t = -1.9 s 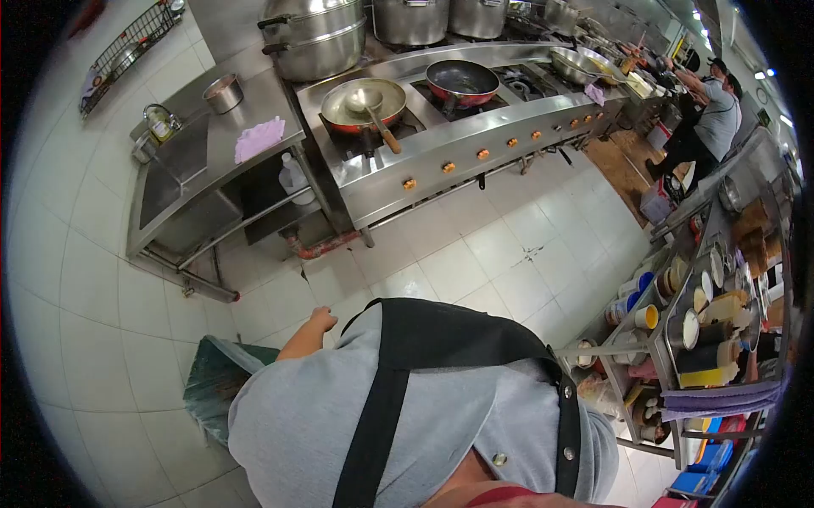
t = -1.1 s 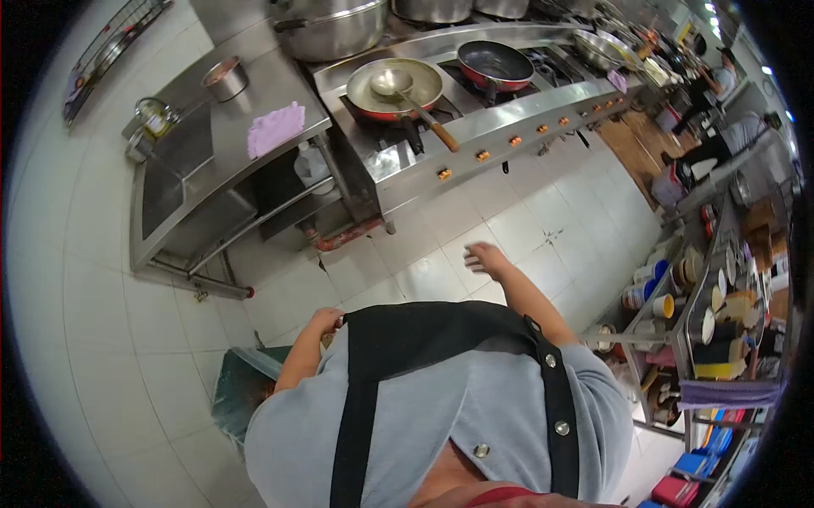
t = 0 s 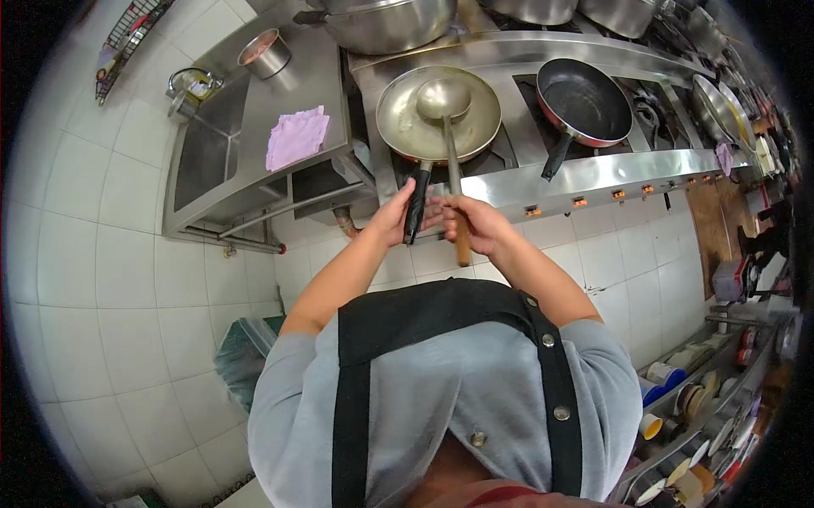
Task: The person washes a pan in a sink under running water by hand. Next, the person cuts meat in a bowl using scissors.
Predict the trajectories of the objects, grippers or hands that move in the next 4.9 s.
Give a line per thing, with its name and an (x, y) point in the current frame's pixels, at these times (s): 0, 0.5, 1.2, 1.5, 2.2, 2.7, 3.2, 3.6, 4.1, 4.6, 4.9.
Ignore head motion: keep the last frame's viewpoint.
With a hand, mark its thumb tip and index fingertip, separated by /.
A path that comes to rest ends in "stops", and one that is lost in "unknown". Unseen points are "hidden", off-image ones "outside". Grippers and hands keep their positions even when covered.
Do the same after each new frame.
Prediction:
silver frying pan with red outside: (439, 116) (379, 114) (183, 208) (172, 203) (181, 148) (196, 136) (197, 140) (200, 138) (200, 138) (209, 131) (210, 129)
steel ladle with wooden handle: (452, 152) (487, 102) (506, 130) (515, 119) stops
left hand: (419, 180)/(438, 189) (362, 217)/(360, 219) (197, 276)/(199, 278) (182, 263)/(184, 264) (172, 197)/(174, 198) (187, 177)/(188, 178) (187, 180)/(189, 181) (190, 179)/(192, 180) (193, 178)/(194, 181) (195, 175)/(197, 176) (198, 174)/(200, 175)
right hand: (449, 195)/(442, 203) (483, 185)/(480, 176) (492, 184)/(508, 178) (328, 136)/(337, 110) (192, 96)/(198, 84) (194, 95)/(197, 94) (196, 95)/(196, 92) (210, 139)/(209, 139) (208, 140)/(204, 142) (198, 127)/(196, 125) (198, 144)/(197, 144)

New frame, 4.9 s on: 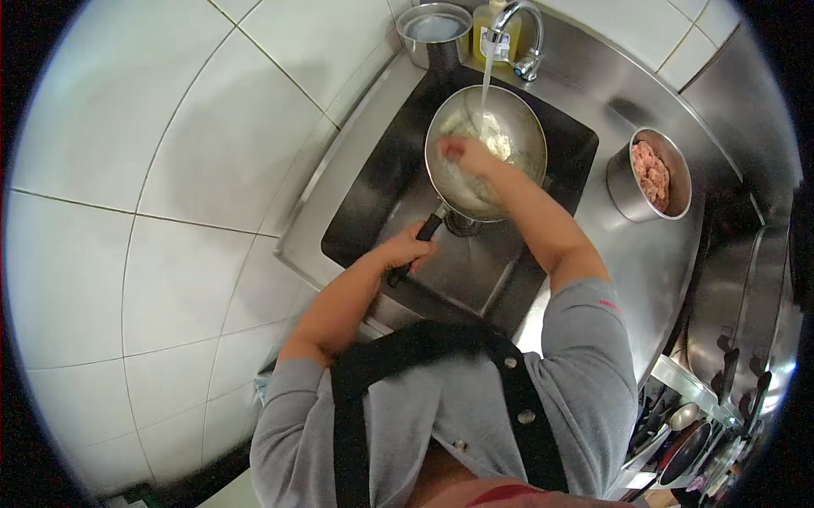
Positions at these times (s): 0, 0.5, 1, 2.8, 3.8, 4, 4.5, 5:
silver frying pan with red outside: (486, 154) (486, 156) (481, 150) (455, 146) (439, 144) (449, 153) (438, 143) (445, 153)
left hand: (437, 247)/(434, 238) (435, 246)/(432, 239) (435, 244)/(431, 237) (421, 233)/(415, 223) (416, 226)/(412, 219) (416, 231)/(414, 233) (414, 224)/(408, 216) (416, 232)/(413, 228)
right hand: (449, 152)/(444, 147) (490, 136)/(488, 114) (472, 150)/(472, 138) (457, 191)/(449, 184) (498, 309)/(499, 298) (494, 313)/(497, 307) (490, 311)/(493, 304) (498, 78)/(503, 70)

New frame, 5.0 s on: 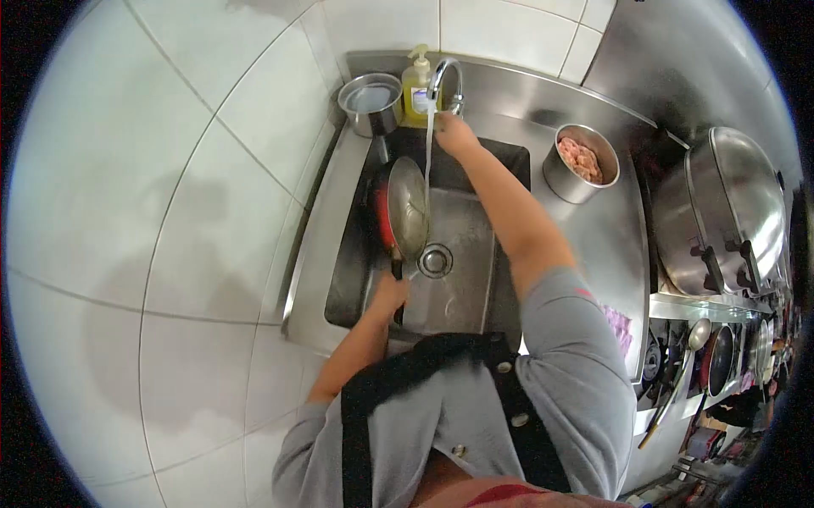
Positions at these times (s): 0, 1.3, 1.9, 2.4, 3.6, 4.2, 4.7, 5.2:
silver frying pan with red outside: (402, 208) (504, 223) (673, 389) (677, 370) (681, 361) stops
steel bowl of raw meat: (581, 163) (581, 163) (581, 163) (581, 163) (576, 231) hidden hidden hidden
chrome tap handle: (452, 118) hidden (482, 135) stops
left hand: (403, 282)/(399, 280) (461, 363)/(460, 357) (617, 456)/(615, 452) (649, 418)/(644, 418) (574, 240)/(579, 225) (677, 392)/(676, 380) (691, 499)/(694, 495) unknown
right hand: (436, 128)/(437, 120) (544, 394)/(546, 386) (593, 471)/(595, 466) (578, 490)/(579, 486) (552, 478)/(551, 474) outside outside outside

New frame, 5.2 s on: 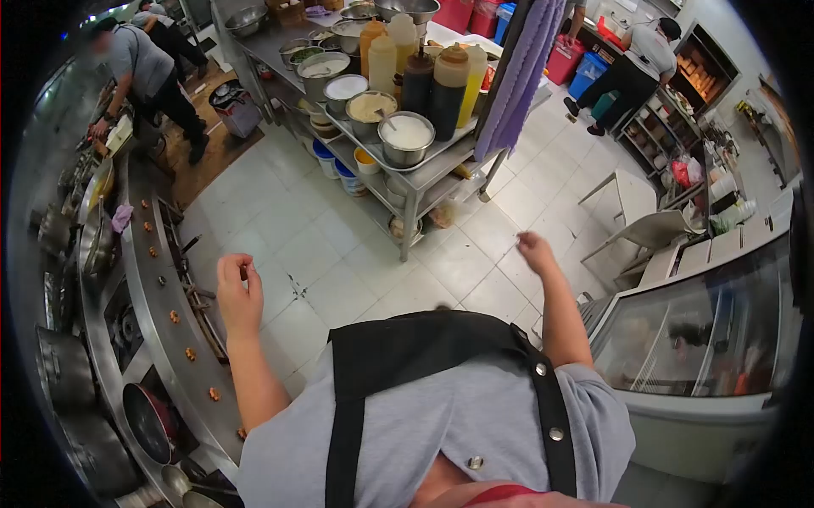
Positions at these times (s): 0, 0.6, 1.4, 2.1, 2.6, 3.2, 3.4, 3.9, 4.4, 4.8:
white-handled kitchen scissors: hidden (442, 65) (438, 71) hidden hidden outside outside outside outside hidden
left hand: (248, 266)/(245, 260) (265, 221)/(263, 215) (294, 197)/(293, 188) (281, 410)/(276, 406) outside outside outside unknown
right hand: (517, 244)/(518, 235) (495, 27)/(489, 24) (450, 70)/(432, 69) (526, 161)/(521, 147) (382, 342)/(372, 337) outside outside outside outside outside

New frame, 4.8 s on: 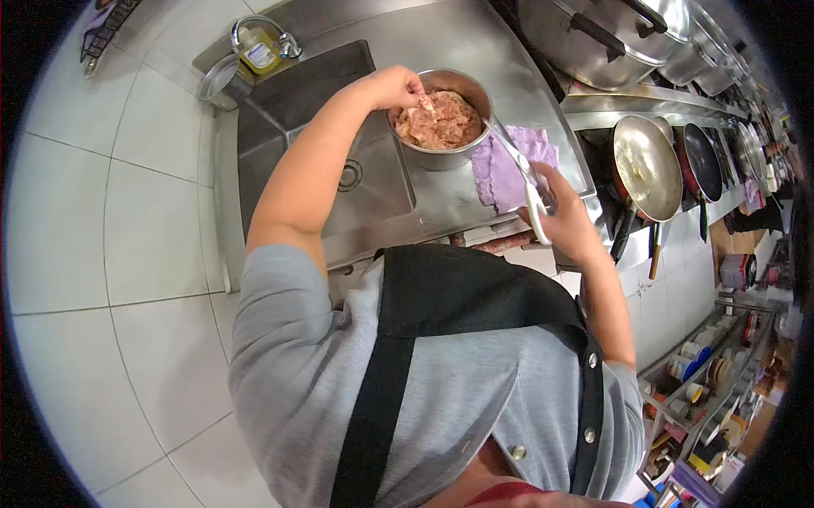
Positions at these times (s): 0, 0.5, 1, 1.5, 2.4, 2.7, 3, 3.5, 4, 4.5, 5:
white-handled kitchen scissors: (520, 163) (457, 132) (487, 128) (467, 131) (469, 138) (463, 139) (466, 136) (483, 134) (493, 140) (515, 145) (501, 133)
piece of raw meat: (424, 103) (425, 106) (443, 83) (447, 89) (446, 102) (444, 103) (443, 104) hidden hidden hidden hidden
piece of raw meat: hidden hidden hidden hidden hidden hidden hidden hidden hidden (435, 88) (459, 86)
left hand: (417, 102)/(417, 97) (423, 103)/(425, 98) (436, 88)/(437, 83) (438, 89)/(440, 87) (438, 104)/(437, 101) (432, 105)/(433, 101) (428, 108)/(429, 100) (423, 88)/(427, 78) (426, 101)/(427, 97) (427, 85)/(430, 82) (457, 92)/(464, 66)
right hand: (525, 208)/(536, 165) (472, 145)/(475, 125) (486, 148)/(491, 132) (460, 158)/(466, 136) (458, 150)/(460, 141) (449, 155)/(455, 146) (459, 143)/(455, 142) (495, 134)/(476, 154) (492, 169)/(481, 154) (519, 183)/(503, 161) (496, 185)/(508, 134)

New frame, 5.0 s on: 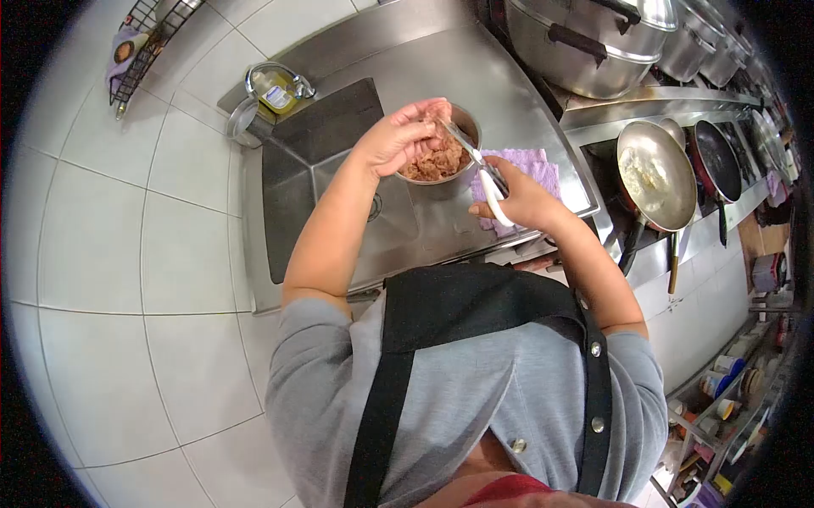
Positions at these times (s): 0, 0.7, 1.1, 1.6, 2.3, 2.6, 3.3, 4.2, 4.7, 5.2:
white-handled kitchen scissors: (478, 160) (456, 183) (460, 190) (458, 181) (470, 160) (483, 172) (509, 176) (517, 179) (508, 189) (476, 182)
piece of raw meat: (436, 119) (420, 141) (418, 138) (417, 142) hidden hidden hidden hidden hidden hidden
piece of raw meat: hidden hidden hidden hidden hidden hidden hidden (443, 139) (432, 116) (421, 132)
left hand: (433, 126)/(441, 100) (412, 148)/(409, 113) (413, 147)/(397, 105) (413, 152)/(396, 109) (420, 135)/(419, 113) (424, 143)/(425, 130) (425, 142)/(425, 135) (429, 149)/(444, 134) (426, 119)/(430, 119) (417, 124)/(420, 121)
right hand: (473, 211)/(490, 159) (457, 217)/(467, 186) (451, 229)/(470, 186) (453, 206)/(462, 182) (476, 171)/(460, 179) (481, 197)/(477, 190) (503, 211)/(501, 196) (508, 221)/(509, 198) (497, 229)/(503, 207) (468, 223)/(477, 197)

